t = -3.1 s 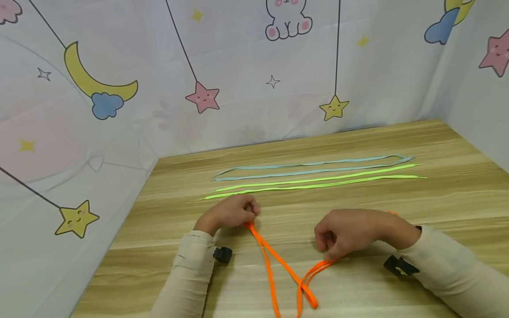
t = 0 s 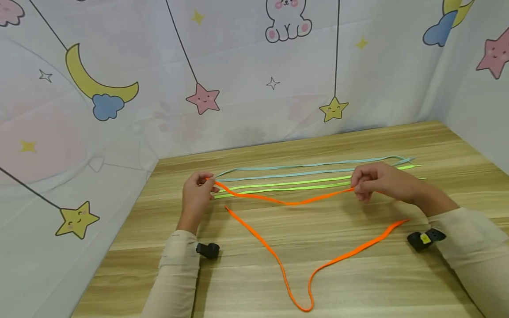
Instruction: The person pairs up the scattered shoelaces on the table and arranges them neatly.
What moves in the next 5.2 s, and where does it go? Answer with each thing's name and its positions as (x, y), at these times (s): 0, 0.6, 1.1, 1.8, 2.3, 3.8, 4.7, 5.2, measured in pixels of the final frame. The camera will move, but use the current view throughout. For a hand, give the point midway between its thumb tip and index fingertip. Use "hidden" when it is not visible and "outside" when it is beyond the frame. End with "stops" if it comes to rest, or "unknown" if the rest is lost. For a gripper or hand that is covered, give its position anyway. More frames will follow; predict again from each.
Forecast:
orange shoelace: (304, 202) (306, 187) (307, 185) (307, 184) (308, 184) (310, 195) (314, 194) (316, 194)
left hand: (211, 177) (207, 177) (206, 177) (199, 180) (198, 181) (207, 199) stops
right hand: (349, 189) (355, 187) (363, 183) (377, 173) (387, 169) (394, 177) (402, 181) (403, 177)

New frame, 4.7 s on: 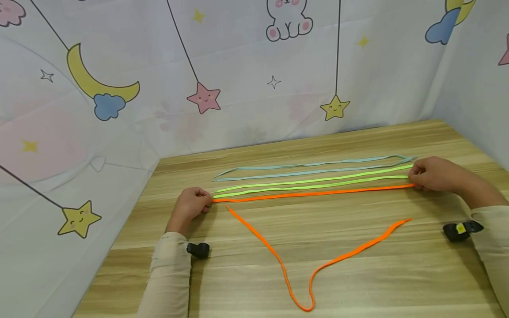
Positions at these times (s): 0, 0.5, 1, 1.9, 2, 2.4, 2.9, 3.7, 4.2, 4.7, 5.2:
orange shoelace: (309, 309) (309, 309) (309, 309) (309, 309) (309, 309) (309, 309) (307, 309) (308, 309) (305, 308) (297, 294) (294, 284)
left hand: (208, 199) (205, 197) (205, 193) (224, 200) (226, 203) (231, 210) (232, 218) (235, 221) (232, 222) (230, 218) (227, 215)
right hand: (403, 180) (405, 176) (409, 171) (384, 167) (376, 169) (351, 186) (334, 210) (331, 241) (337, 251) (341, 247) (342, 245)

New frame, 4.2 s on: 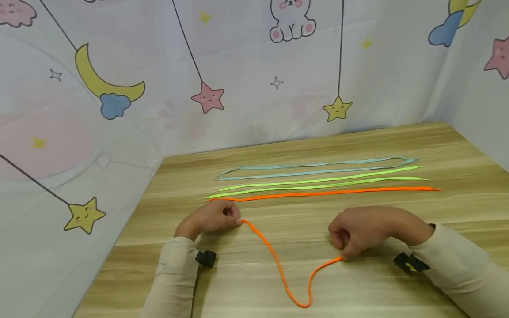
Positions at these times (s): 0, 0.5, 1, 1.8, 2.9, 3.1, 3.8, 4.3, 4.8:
orange shoelace: (305, 306) (298, 292) (294, 282) (292, 261) (305, 206) (307, 195) (310, 184) (311, 183) (310, 194)
left hand: (234, 220) (232, 216) (229, 213) (223, 205) (221, 194) (217, 191) (209, 190) (206, 192) (206, 194)
right hand: (338, 250) (341, 246) (342, 245) (341, 232) (349, 189) (355, 181) (372, 174) (382, 174) (386, 180)

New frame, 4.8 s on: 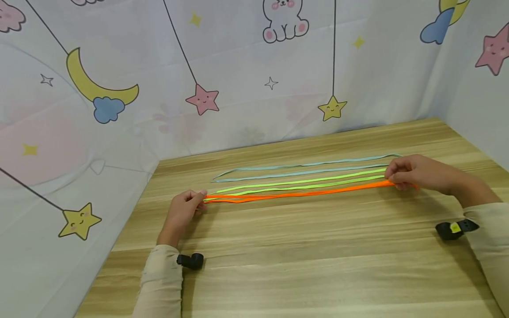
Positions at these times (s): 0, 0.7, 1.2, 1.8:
right hand: (381, 178) (388, 178) (393, 178) (400, 183)

